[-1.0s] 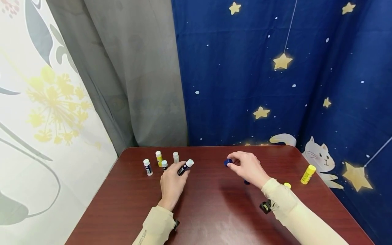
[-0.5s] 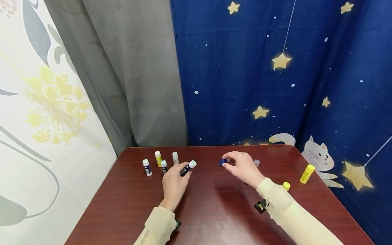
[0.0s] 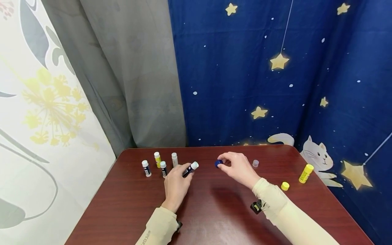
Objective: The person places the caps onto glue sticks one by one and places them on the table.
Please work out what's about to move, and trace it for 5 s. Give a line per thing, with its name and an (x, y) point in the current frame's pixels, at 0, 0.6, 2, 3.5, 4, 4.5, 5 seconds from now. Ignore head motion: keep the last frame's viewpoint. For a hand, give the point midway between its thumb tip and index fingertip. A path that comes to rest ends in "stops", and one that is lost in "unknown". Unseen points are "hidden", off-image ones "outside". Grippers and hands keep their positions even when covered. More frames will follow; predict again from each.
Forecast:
dark blue glue stick: (190, 170) (192, 172) (196, 175) stops
blue cap: (219, 163) (214, 165) (207, 167) (205, 170) stops
left hand: (189, 169) (191, 170) (196, 174) stops
right hand: (214, 164) (210, 165) (203, 168) (202, 170) stops

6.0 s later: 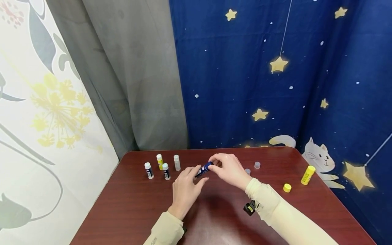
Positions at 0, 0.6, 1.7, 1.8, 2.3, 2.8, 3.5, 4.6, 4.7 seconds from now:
dark blue glue stick: (203, 170) (208, 168) (218, 163) (220, 164) (228, 163) (236, 162) (250, 161) (273, 161) (275, 161)
blue cap: (209, 165) (216, 161) (225, 157) (227, 157) (235, 156) (243, 155) (257, 154) (279, 154) (281, 154)
left hand: (201, 173) (190, 166) (173, 161) (172, 161) (168, 161) (165, 161) (163, 162) (162, 167) (163, 167)
right hand: (205, 166) (213, 162) (223, 158) (224, 158) (232, 158) (239, 157) (253, 156) (276, 156) (277, 156)

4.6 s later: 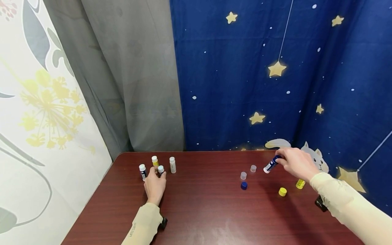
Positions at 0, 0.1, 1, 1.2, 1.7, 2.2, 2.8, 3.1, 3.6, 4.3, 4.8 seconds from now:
dark blue glue stick: (271, 165) (272, 166) (281, 169) (282, 170) (286, 174) (290, 178) (292, 181) stops
blue cap: (277, 159) (279, 159) (287, 162) (287, 163) (290, 166) (294, 170) (295, 173) stops
dark blue glue stick: (161, 172) (161, 172) (161, 171) (162, 169) (163, 165) (165, 163) (166, 161) (167, 160) (169, 160) (171, 161) (174, 161)
left hand: (157, 170) (158, 170) (159, 171) (160, 169) (162, 165) (163, 163) (164, 161) (165, 160) (167, 160) (170, 160) (173, 160)
right hand: (273, 161) (275, 160) (283, 163) (283, 163) (286, 167) (290, 170) (291, 174) (290, 174) (289, 172) (276, 165) (268, 162)

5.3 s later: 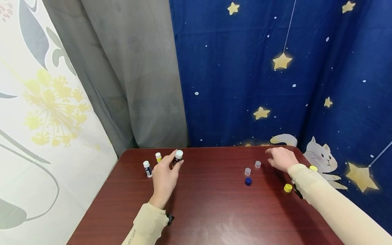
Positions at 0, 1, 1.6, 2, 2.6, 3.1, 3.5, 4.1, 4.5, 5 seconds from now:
dark blue glue stick: (178, 158) (179, 160) (180, 160) (182, 161) (184, 163) (187, 164) (189, 166) (190, 166) stops
clear cap: (258, 164) (258, 164) (257, 164) (255, 162) (247, 158) (243, 154) (240, 153) (236, 152) (231, 151) (225, 151)
left hand: (177, 156) (179, 159) (180, 159) (182, 159) (185, 161) (188, 163) (190, 164) (192, 164) stops
right hand: (265, 157) (254, 161) (254, 165) (252, 161) (242, 157) (238, 155) (237, 153) (233, 152) (228, 152) (222, 151)

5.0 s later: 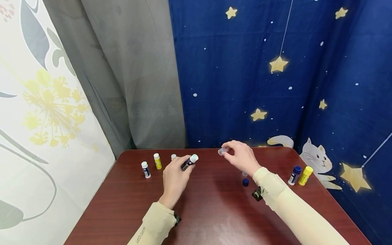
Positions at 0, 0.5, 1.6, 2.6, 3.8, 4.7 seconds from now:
clear cap: (222, 151) (217, 151) (207, 154) (204, 157) (203, 161) (202, 162)
right hand: (219, 151) (214, 151) (204, 154) (201, 158) (199, 161) (199, 163)

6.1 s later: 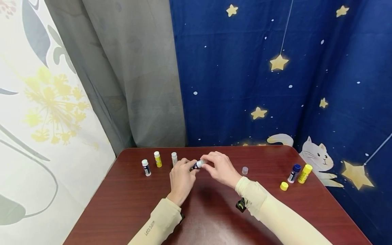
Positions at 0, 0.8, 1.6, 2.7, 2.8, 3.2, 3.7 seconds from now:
dark blue glue stick: (196, 166) (196, 164) (206, 159) (229, 156) (231, 156) (240, 155) (251, 155)
clear cap: (201, 163) (202, 160) (215, 154) (238, 151) (239, 151) (248, 151) (259, 150)
left hand: (194, 165) (194, 162) (190, 161) (171, 152) (169, 152) (165, 148) (163, 148)
right hand: (197, 164) (199, 161) (211, 156) (233, 153) (236, 153) (245, 152) (256, 152)

